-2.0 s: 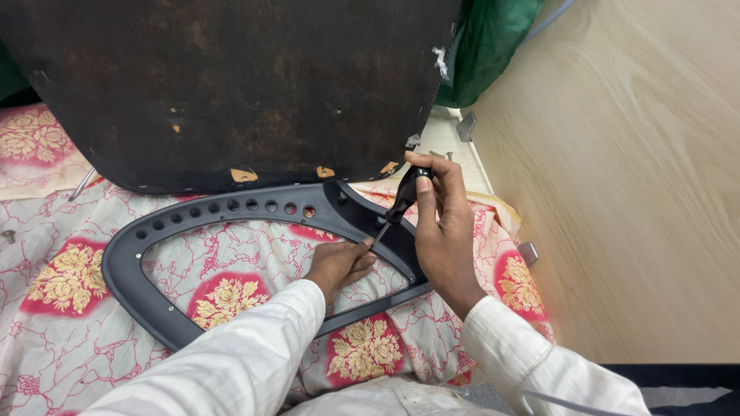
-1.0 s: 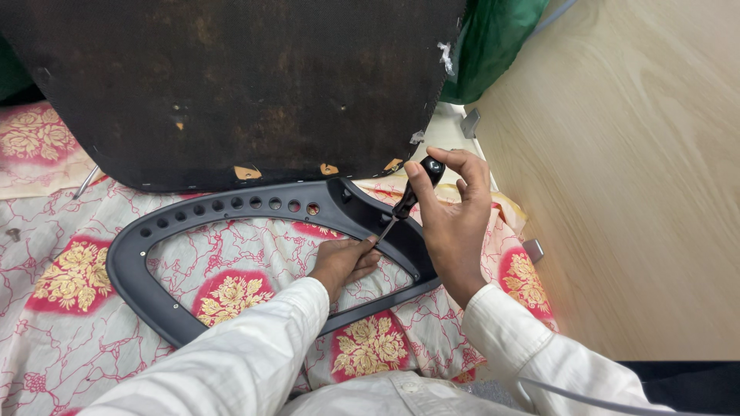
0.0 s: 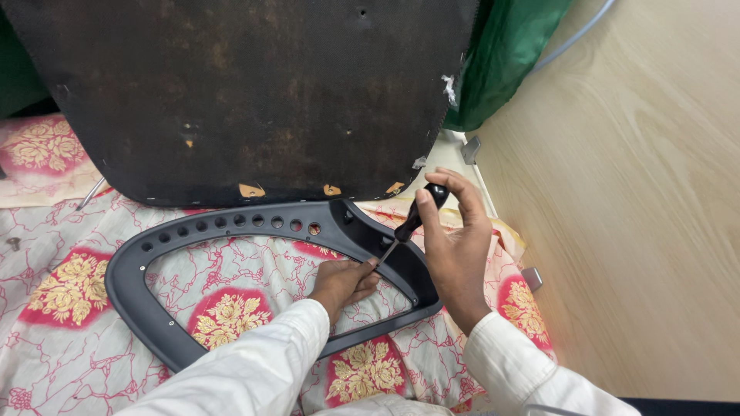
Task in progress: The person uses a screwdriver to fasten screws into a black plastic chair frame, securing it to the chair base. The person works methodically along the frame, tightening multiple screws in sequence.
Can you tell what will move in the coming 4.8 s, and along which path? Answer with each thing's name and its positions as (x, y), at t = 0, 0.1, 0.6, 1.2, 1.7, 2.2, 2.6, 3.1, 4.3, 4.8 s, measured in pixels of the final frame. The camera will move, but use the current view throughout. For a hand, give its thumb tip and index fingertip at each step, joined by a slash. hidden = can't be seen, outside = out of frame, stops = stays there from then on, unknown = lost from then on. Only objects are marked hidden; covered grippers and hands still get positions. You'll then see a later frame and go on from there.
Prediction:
black-handled screwdriver: (412, 223) (415, 224) (412, 223) (433, 232) (449, 250) (444, 250) (428, 239) (414, 235) (445, 239) (445, 237)
right hand: (423, 196)/(430, 179) (425, 196)/(436, 180) (423, 193)/(435, 178) (462, 208)/(472, 192) (475, 233)/(497, 226) (468, 231)/(491, 224) (443, 228)/(461, 208) (419, 224)/(437, 194) (465, 222)/(492, 200) (466, 219)/(491, 197)

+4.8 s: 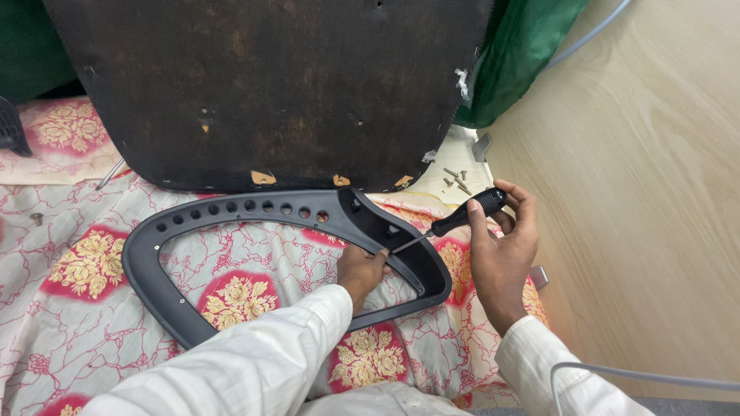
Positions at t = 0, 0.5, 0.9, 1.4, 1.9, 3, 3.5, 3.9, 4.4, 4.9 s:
black-handled screwdriver: (451, 222) (444, 219) (447, 221) (450, 223) (420, 243) (357, 289) (357, 289) (357, 289) (343, 290) (347, 252)
left hand: (385, 251)/(382, 264) (384, 254)/(382, 262) (383, 257)/(380, 257) (377, 234)/(372, 249) (362, 209)/(351, 217) (395, 192)/(401, 218) (330, 218)/(337, 238) (329, 235)/(322, 245) (317, 309)/(313, 282) (290, 271)/(278, 258)
right hand: (473, 205)/(499, 185) (456, 210)/(474, 187) (464, 206)/(486, 183) (473, 207)/(497, 187) (443, 237)/(450, 231) (436, 197)/(433, 202) (464, 193)/(467, 196) (435, 196)/(438, 196) (351, 300)/(367, 285) (360, 249)/(369, 242)

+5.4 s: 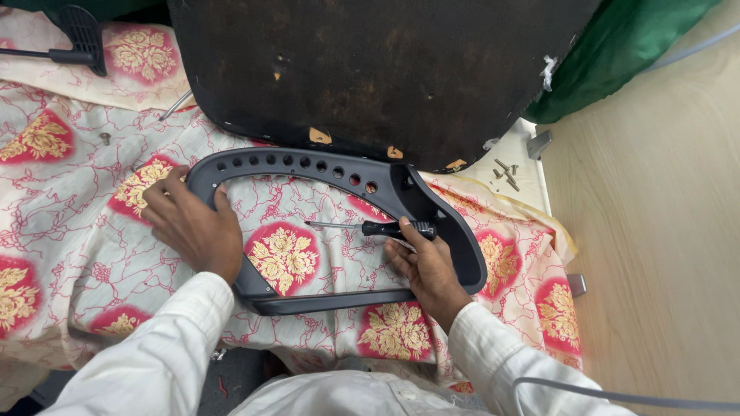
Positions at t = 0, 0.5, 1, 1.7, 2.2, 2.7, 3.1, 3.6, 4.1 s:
black-handled screwdriver: (384, 229) (395, 224) (347, 171) (309, 170) (300, 172) (287, 170) (288, 171) (263, 176) (251, 186)
black plastic armrest frame: (339, 172) (342, 172) (329, 159) (322, 163) (335, 166) stops
left hand: (221, 193)/(186, 174) (180, 169)/(210, 202) (207, 163)/(227, 173) (208, 178)/(221, 185) stops
right hand: (406, 221)/(403, 230) (418, 215)/(417, 222) (367, 165)/(378, 154) (319, 169)/(333, 153) (310, 171)/(324, 153) (297, 169)/(311, 152) (298, 171)/(310, 154) (249, 176)/(268, 164) (226, 181)/(261, 181)

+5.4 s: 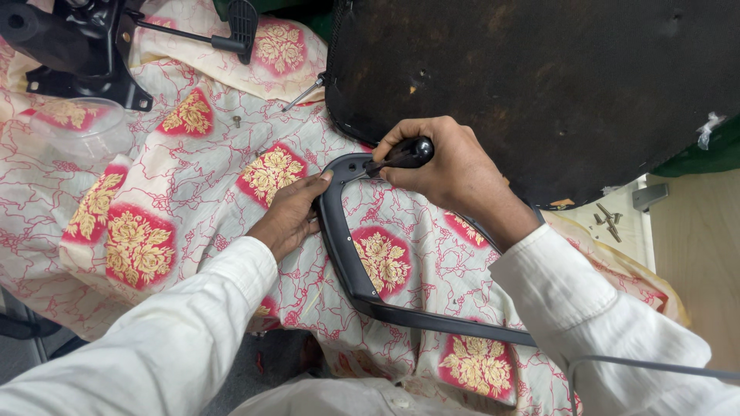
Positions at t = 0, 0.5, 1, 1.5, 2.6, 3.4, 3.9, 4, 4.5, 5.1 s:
black-handled screwdriver: (395, 158) (395, 155) (388, 154) (388, 157) (371, 155) (378, 153) (382, 151) (381, 147) (380, 153) (374, 154)
black plastic armrest frame: (445, 201) (437, 191) (443, 195) (447, 196) (432, 185) (435, 190) (437, 186) (435, 184) stops
left hand: (328, 176)/(335, 183) (326, 178)/(333, 185) (328, 188)/(321, 165) (348, 185)/(345, 178) (330, 160)/(320, 154) (342, 176)/(326, 186) (341, 173)/(332, 186) stops
right hand: (383, 178)/(381, 162) (393, 181)/(381, 163) (386, 181)/(374, 166) (389, 185)/(372, 167) (371, 137)/(387, 149) (383, 142)/(398, 153) (385, 146)/(394, 148) (385, 147)/(391, 146) (405, 165)/(372, 144) (371, 151)/(378, 129)

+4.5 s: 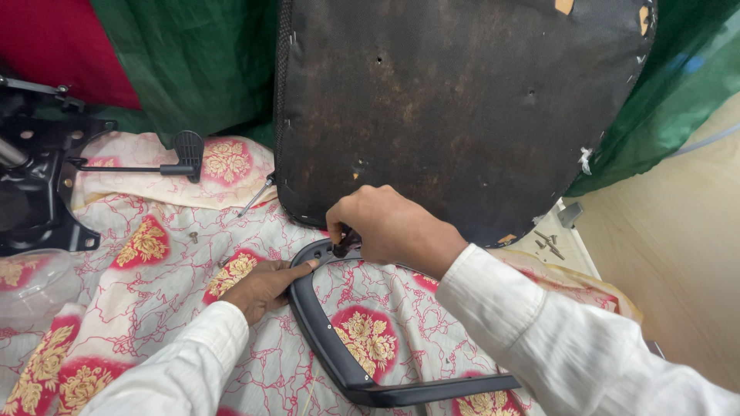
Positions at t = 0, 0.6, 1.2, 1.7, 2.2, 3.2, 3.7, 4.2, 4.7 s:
black-handled screwdriver: (345, 244) (340, 246) (336, 252) (341, 244) (341, 249) (335, 233) (343, 228) (339, 233) (342, 221)
right hand: (368, 250)/(337, 237) (337, 245)/(339, 224) (335, 232)/(357, 229) (345, 243)/(347, 233) (334, 218)/(360, 229) (332, 235)/(341, 218) (334, 186)/(365, 209) (337, 199)/(366, 218) (339, 236)/(342, 222)

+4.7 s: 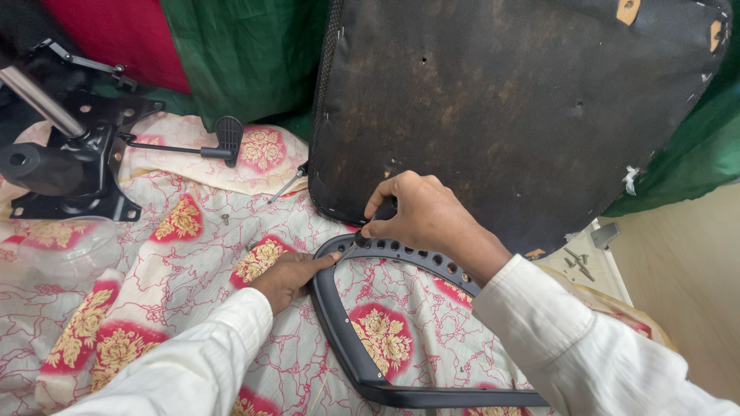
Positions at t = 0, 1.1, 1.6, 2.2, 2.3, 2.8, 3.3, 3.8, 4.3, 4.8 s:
black-handled screwdriver: (377, 220) (375, 236) (369, 239) (386, 231) (388, 233) (381, 241) (383, 227) (372, 237) stops
left hand: (335, 256)/(331, 268) (339, 254)/(326, 272) (339, 256)/(326, 272) (334, 248)/(328, 270) (331, 243)/(331, 270) stops
right hand: (372, 234)/(376, 220) (373, 215)/(390, 226) (367, 215)/(388, 232) (391, 247)/(389, 222) (393, 252)/(386, 229) (379, 214)/(399, 228) (384, 244)/(375, 219) (369, 222)/(397, 224) (373, 221)/(381, 215) (370, 227)/(378, 223)

